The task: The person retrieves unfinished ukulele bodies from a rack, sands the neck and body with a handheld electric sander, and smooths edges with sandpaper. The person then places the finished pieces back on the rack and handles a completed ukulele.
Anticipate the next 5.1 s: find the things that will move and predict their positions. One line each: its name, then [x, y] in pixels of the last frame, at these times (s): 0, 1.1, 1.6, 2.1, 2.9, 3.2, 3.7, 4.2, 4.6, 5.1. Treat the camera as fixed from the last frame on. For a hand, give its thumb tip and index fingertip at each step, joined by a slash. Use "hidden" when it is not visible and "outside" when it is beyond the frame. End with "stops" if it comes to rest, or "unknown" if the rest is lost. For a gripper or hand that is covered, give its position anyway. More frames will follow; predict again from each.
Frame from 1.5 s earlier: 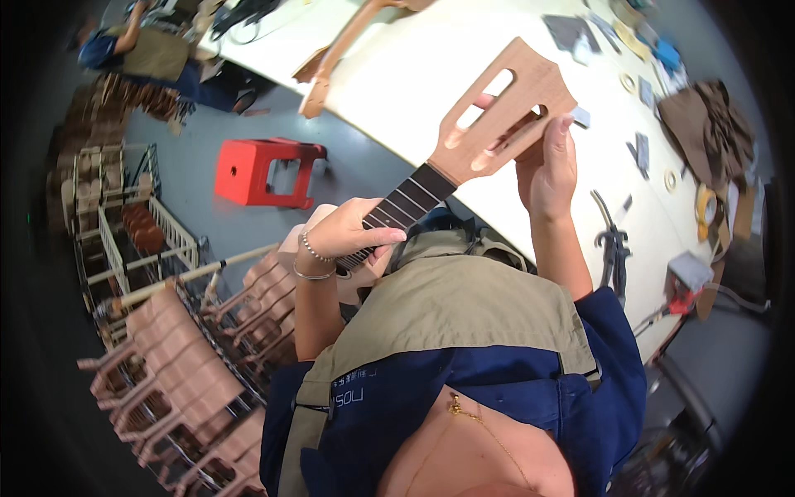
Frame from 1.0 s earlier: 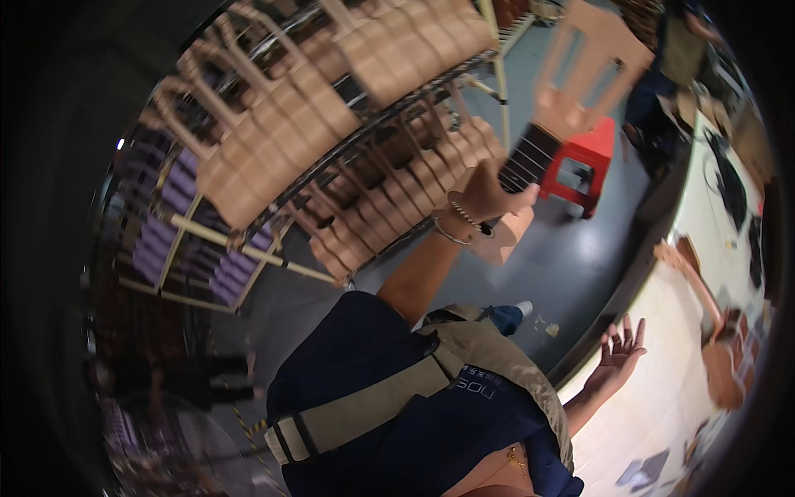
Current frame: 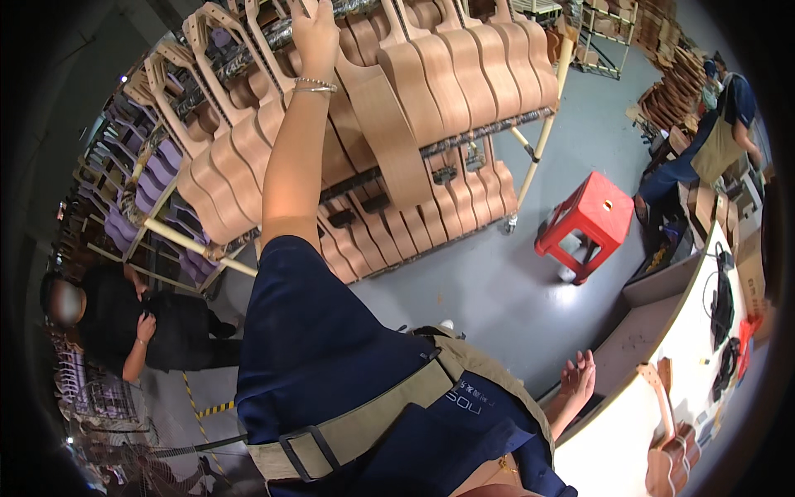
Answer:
unfinished pale wooden ukulele with slotted headstock: [375, 114] [348, 107] [353, 115] [355, 128] [328, 116] hidden hidden hidden hidden hidden
pair of glossy brown ukuleles: [670, 447] [670, 447] [670, 447] [670, 447] [670, 447] [670, 447] [670, 447] [672, 444] [672, 451] outside
left hand: outside [337, 40]/[322, 45] [334, 44]/[318, 41] [358, 83]/[352, 71] [356, 127]/[349, 121] [412, 160]/[403, 152] [575, 421]/[583, 410] [666, 390]/[673, 378] [660, 400]/[663, 397] [594, 464]/[600, 470]
right hand: [593, 365]/[589, 352] [551, 304]/[547, 299] [560, 343]/[558, 336] [545, 303]/[541, 299] [533, 317]/[530, 314] [543, 346]/[542, 340] [469, 468]/[481, 458] outside outside outside

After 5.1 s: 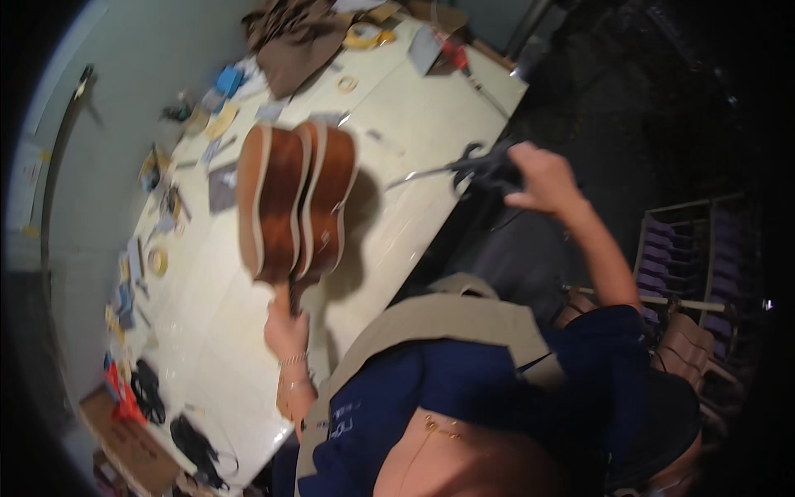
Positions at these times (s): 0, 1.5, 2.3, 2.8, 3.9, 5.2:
pair of glossy brown ukuleles: [296, 226] [571, 241] [523, 250] [490, 249] [729, 250] [690, 217]
black air blow gun: [491, 171] [616, 255] [605, 225] [514, 132] [546, 146] hidden
left hand: [303, 313]/[285, 305] [488, 289]/[473, 288] [474, 302]/[459, 303] [465, 298]/[450, 300] [568, 249]/[568, 240] [659, 239]/[658, 229]
right hand: [513, 195]/[512, 155] [624, 250]/[617, 239] [600, 223]/[593, 215] [496, 154]/[490, 128] [571, 255]/[578, 219] [639, 229]/[643, 228]

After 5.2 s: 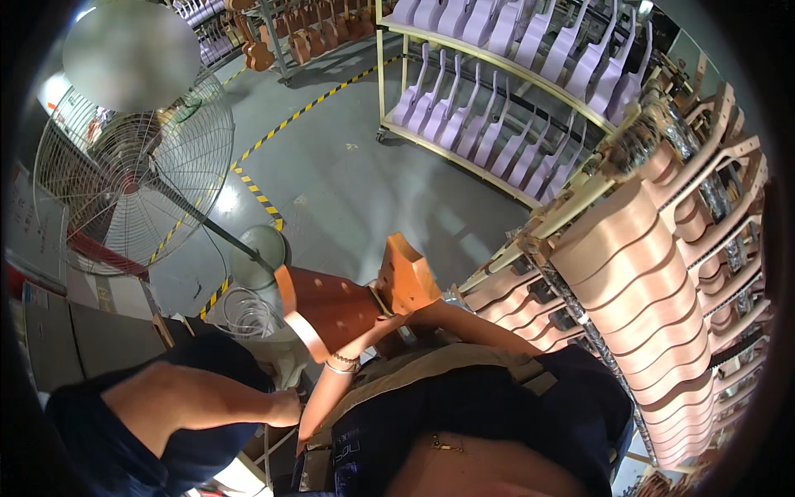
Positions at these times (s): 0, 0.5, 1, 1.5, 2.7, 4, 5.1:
pair of glossy brown ukuleles: [366, 304] [373, 220] [352, 114] [320, 52] [221, 41] [132, 76] [100, 112]
left hand: [403, 317]/[387, 300] [393, 228]/[373, 213] [376, 108]/[362, 98] [326, 52]/[325, 48] [222, 37]/[223, 38] [135, 74]/[126, 75] [99, 112]/[95, 112]
right hand: [383, 321]/[383, 298] [360, 232]/[356, 211] [349, 120]/[347, 110] [312, 60]/[307, 53] [220, 44]/[219, 40] [143, 68]/[142, 65] [108, 107]/[108, 108]

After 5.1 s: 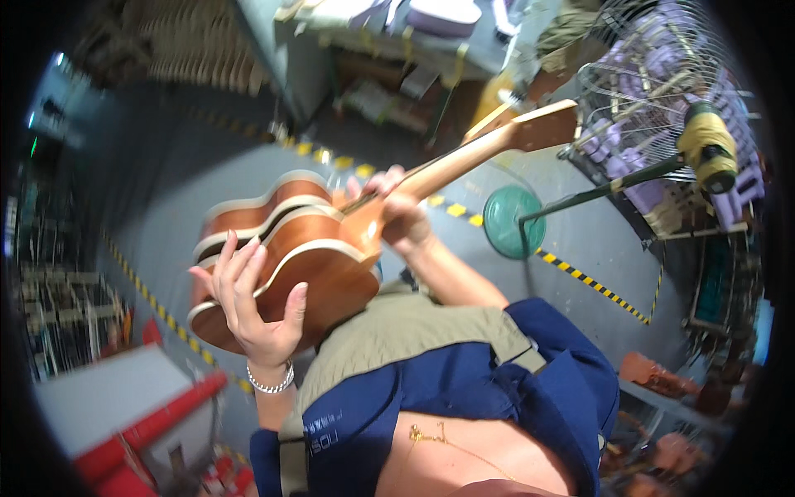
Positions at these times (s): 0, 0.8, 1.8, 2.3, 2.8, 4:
pair of glossy brown ukuleles: [317, 251] outside outside outside outside outside
left hand: [299, 285]/[268, 255] outside/[485, 6] outside outside outside outside
right hand: [396, 211]/[401, 188] outside outside outside [495, 30]/[500, 23] [461, 39]/[462, 37]

